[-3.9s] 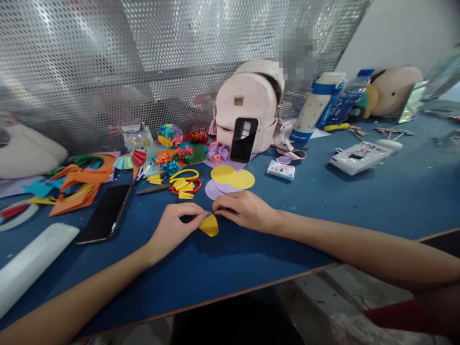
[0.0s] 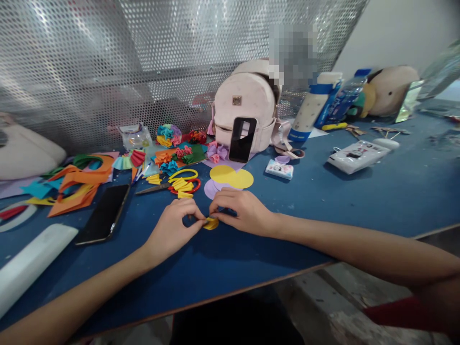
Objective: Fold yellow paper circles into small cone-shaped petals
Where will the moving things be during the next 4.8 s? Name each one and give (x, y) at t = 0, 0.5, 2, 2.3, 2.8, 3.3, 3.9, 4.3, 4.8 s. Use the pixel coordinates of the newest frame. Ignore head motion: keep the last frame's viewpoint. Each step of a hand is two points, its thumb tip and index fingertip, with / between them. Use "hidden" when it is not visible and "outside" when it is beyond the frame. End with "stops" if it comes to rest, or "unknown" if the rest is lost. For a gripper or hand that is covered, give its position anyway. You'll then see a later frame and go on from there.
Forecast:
folded yellow paper petal: (211, 223) (212, 219) (210, 221) (211, 221) (209, 217) (199, 202) (203, 209) (206, 207) (200, 207)
thin rolling stick: hidden hidden hidden hidden hidden (234, 184) (223, 198) (221, 197) (225, 192)
left hand: (202, 219)/(202, 225) (204, 215)/(206, 219) (205, 213)/(207, 219) (206, 214)/(209, 215) (206, 213)/(207, 208) (197, 203)/(196, 195) (200, 205)/(202, 200) (202, 214)/(209, 203) (196, 206)/(198, 207)
right hand: (212, 214)/(214, 218) (215, 210)/(216, 214) (214, 207)/(216, 212) (213, 209)/(215, 211) (214, 209)/(218, 206) (226, 180)/(221, 184) (219, 200)/(216, 202) (221, 199)/(216, 200) (224, 193)/(220, 196)

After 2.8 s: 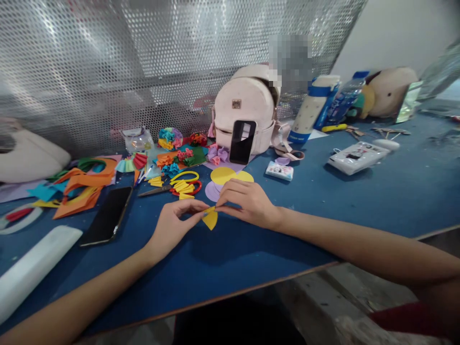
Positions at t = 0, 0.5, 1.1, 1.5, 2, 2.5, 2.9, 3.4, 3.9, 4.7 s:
folded yellow paper petal: (211, 218) (200, 204) (204, 211) (207, 208) (201, 208) (209, 218) (210, 218) (213, 222) (215, 224) (211, 229)
thin rolling stick: hidden (234, 185) (224, 199) (221, 199) (225, 193) hidden hidden hidden hidden (214, 216)
left hand: (207, 214)/(208, 210) (198, 204)/(198, 197) (201, 206)/(203, 202) (203, 216)/(210, 204) (198, 208)/(199, 208) (204, 213)/(207, 216) (208, 215)/(207, 216) (207, 218)/(213, 220) (210, 219)/(213, 224) (206, 220)/(205, 228)
right hand: (215, 210)/(219, 208) (227, 182)/(222, 186) (220, 201)/(217, 203) (221, 201)/(217, 202) (224, 195)/(221, 197) (220, 205)/(217, 209) (216, 210)/(215, 213) (216, 211)/(216, 213) (217, 215)/(217, 215) (215, 212)/(214, 216)

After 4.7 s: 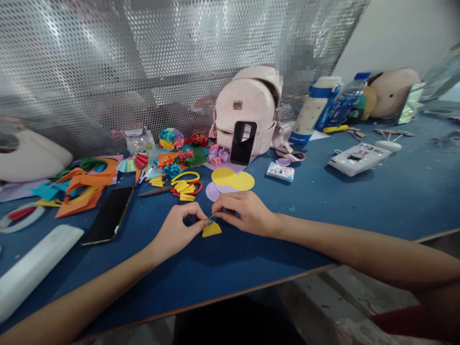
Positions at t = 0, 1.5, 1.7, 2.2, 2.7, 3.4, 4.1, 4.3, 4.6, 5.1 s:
folded yellow paper petal: (211, 229) (214, 223) (213, 223) (214, 220) (215, 225) (212, 218) stops

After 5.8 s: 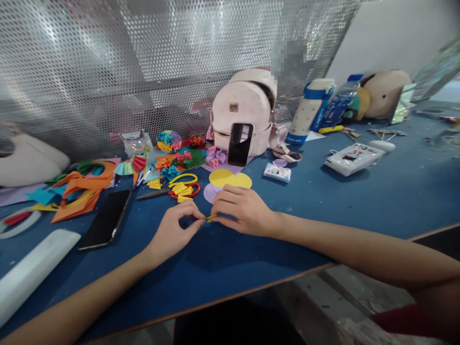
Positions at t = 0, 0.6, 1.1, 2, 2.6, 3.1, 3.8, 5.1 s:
folded yellow paper petal: (211, 218) (206, 220) (199, 207) (208, 220) (211, 224) (211, 226) (213, 230) (213, 230)
left hand: (203, 218)/(204, 224) (208, 221)/(208, 218) (198, 210)/(198, 206) (207, 220)/(207, 221) (208, 224)/(208, 225) (207, 222)/(207, 226) (211, 226)/(209, 227) (213, 228)/(211, 227)
right hand: (213, 216)/(215, 216) (215, 212)/(220, 218) (222, 190)/(230, 199) (214, 219)/(212, 220) (213, 221)/(211, 212) (214, 221)/(212, 222) (214, 224)/(214, 228) (213, 225)/(214, 227)

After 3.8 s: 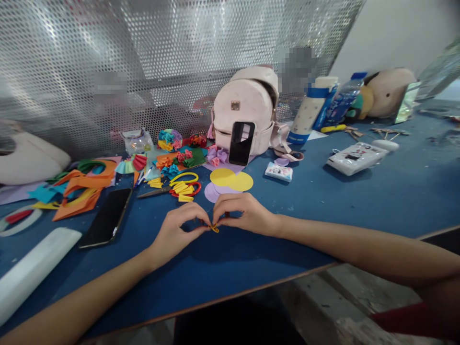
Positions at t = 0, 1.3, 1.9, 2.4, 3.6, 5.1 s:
folded yellow paper petal: (214, 229) (214, 229) (209, 223) (209, 224) (174, 189) hidden
yellow paper circle: (223, 176) (223, 176) (223, 176) (223, 176) (222, 181) (218, 224)
left hand: (212, 225)/(211, 226) (214, 227)/(212, 226) (209, 221)/(209, 223) (212, 225)/(211, 224) (174, 188)/(182, 183) (203, 251)/(215, 249)
right hand: (216, 223)/(215, 227) (214, 224)/(215, 226) (215, 221)/(213, 224) (214, 222)/(215, 221) (224, 186)/(219, 176) (221, 223)/(221, 225)

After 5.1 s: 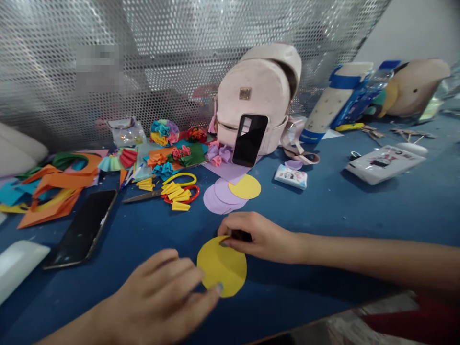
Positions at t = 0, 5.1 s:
yellow paper circle: (222, 266) (219, 212)
left hand: (199, 289)/(215, 284) (191, 251)/(195, 246)
right hand: (222, 242)/(223, 245) (235, 231)/(237, 232)

